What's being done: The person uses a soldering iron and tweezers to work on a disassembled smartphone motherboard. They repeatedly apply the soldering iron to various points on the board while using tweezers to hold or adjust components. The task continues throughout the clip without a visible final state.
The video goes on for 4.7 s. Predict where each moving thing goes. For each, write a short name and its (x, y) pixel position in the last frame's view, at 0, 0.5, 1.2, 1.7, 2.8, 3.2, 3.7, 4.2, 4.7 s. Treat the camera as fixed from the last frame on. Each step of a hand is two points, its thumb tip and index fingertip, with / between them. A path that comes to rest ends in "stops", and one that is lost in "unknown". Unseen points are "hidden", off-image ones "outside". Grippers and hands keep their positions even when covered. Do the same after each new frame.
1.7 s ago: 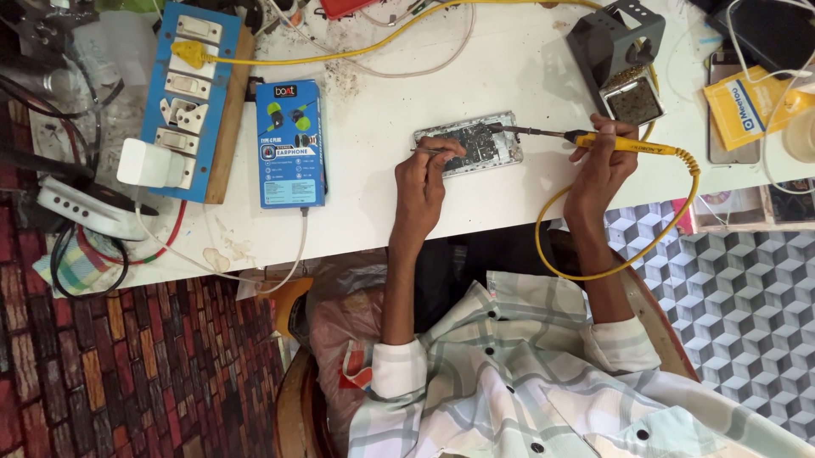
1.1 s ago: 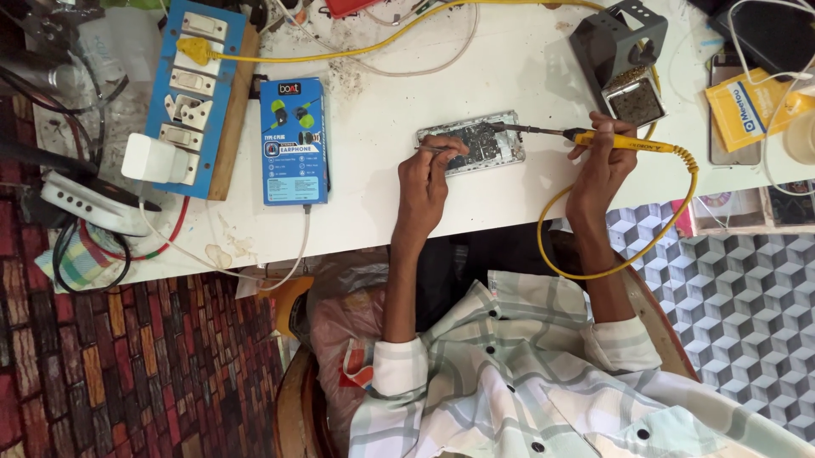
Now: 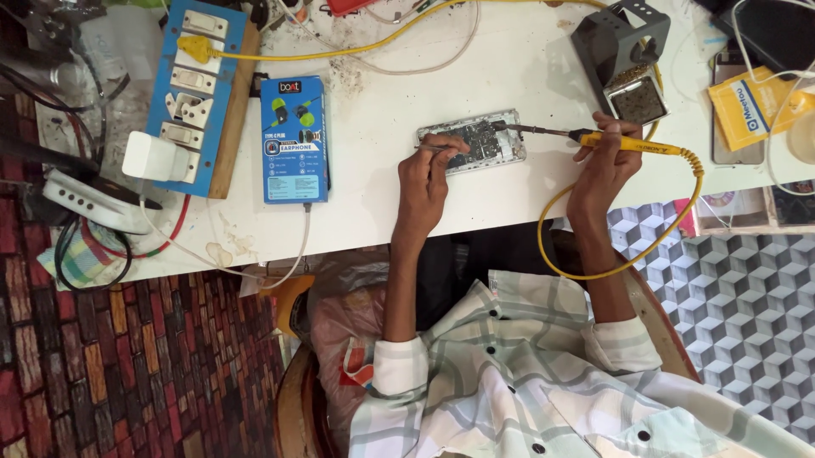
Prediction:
metal tweezers: (437, 148) (437, 151) (429, 148) stops
left hand: (446, 146)/(458, 152) (445, 147)/(457, 153) (446, 145)/(456, 148) (439, 143)/(451, 146) (443, 143)/(449, 149) (438, 143)/(448, 149) (432, 144)/(443, 142) (436, 142)/(447, 143) (434, 145)/(446, 150)
right hand: (617, 125)/(603, 130) (608, 124)/(593, 131) (609, 127)/(596, 130) (619, 132)/(602, 136) (618, 124)/(603, 123) (625, 126)/(608, 122) (634, 131)/(611, 133) (614, 127)/(598, 135) (604, 127)/(586, 136)

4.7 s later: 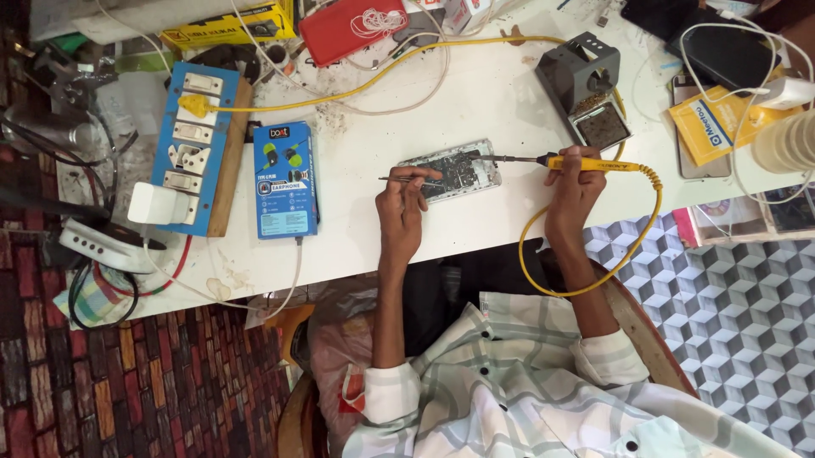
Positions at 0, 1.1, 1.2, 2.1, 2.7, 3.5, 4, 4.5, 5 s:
yellow soldering iron: (562, 163) (564, 162) (564, 162) (558, 163) (575, 161) (572, 165) (577, 163) (585, 161) (585, 165)
metal tweezers: (406, 179) (408, 178) (408, 178) (411, 182) (407, 180) (403, 172) (407, 173) (405, 166) (389, 166)
left hand: (415, 175)/(427, 179) (415, 178)/(427, 178) (415, 178)/(428, 177) (422, 176)/(433, 177) (418, 174)/(430, 177) (410, 172)/(423, 175) (411, 168)/(423, 170) (405, 156)/(418, 156) (385, 157)/(399, 155)
right hand: (575, 149)/(560, 158) (579, 149)/(566, 157) (578, 149)/(565, 157) (567, 149)/(558, 155) (593, 149)/(575, 153) (582, 160)/(574, 156) (581, 157)/(575, 156) (599, 156)/(590, 153) (607, 157)/(590, 159)

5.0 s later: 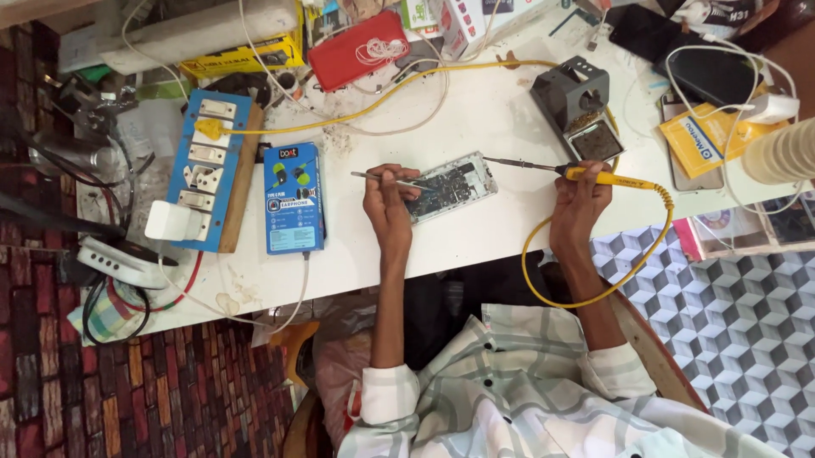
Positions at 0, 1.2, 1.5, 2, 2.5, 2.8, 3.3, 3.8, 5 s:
yellow soldering iron: (579, 174) (550, 179) stops
metal tweezers: (390, 181) (394, 186) (399, 186) (407, 194) (404, 192) (407, 194) (405, 194) (397, 193) (396, 194)
left hand: (385, 172)/(399, 170) (397, 177)/(409, 177) (402, 177)/(415, 177) (416, 186)/(421, 183) (415, 186)/(420, 181) (418, 187)/(423, 183) (417, 190)/(423, 193) (410, 187)/(417, 191) (407, 188)/(415, 184)
right hand: (599, 166)/(584, 169) (559, 166)/(550, 176) (549, 170)/(544, 180) (552, 167)/(547, 177) (551, 166)/(546, 176) (550, 167)/(545, 177) (547, 167)/(543, 177) (565, 165)/(555, 172) (554, 165)/(556, 183)

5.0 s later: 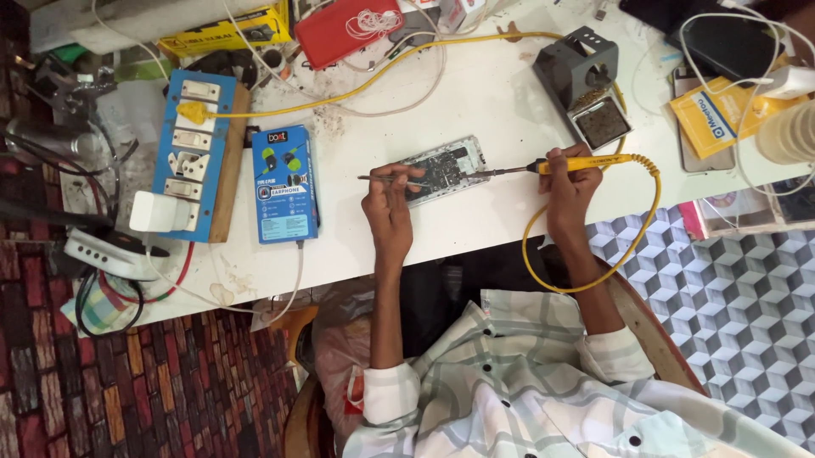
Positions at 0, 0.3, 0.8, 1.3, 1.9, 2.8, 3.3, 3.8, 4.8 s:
right hand: (555, 148)/(556, 166) (553, 148)/(554, 165) (558, 146)/(555, 160) (560, 137)/(544, 146) (559, 139)/(545, 153) (560, 141)/(548, 155) (555, 142)/(546, 155) (563, 144)/(556, 160) (555, 141)/(547, 158)

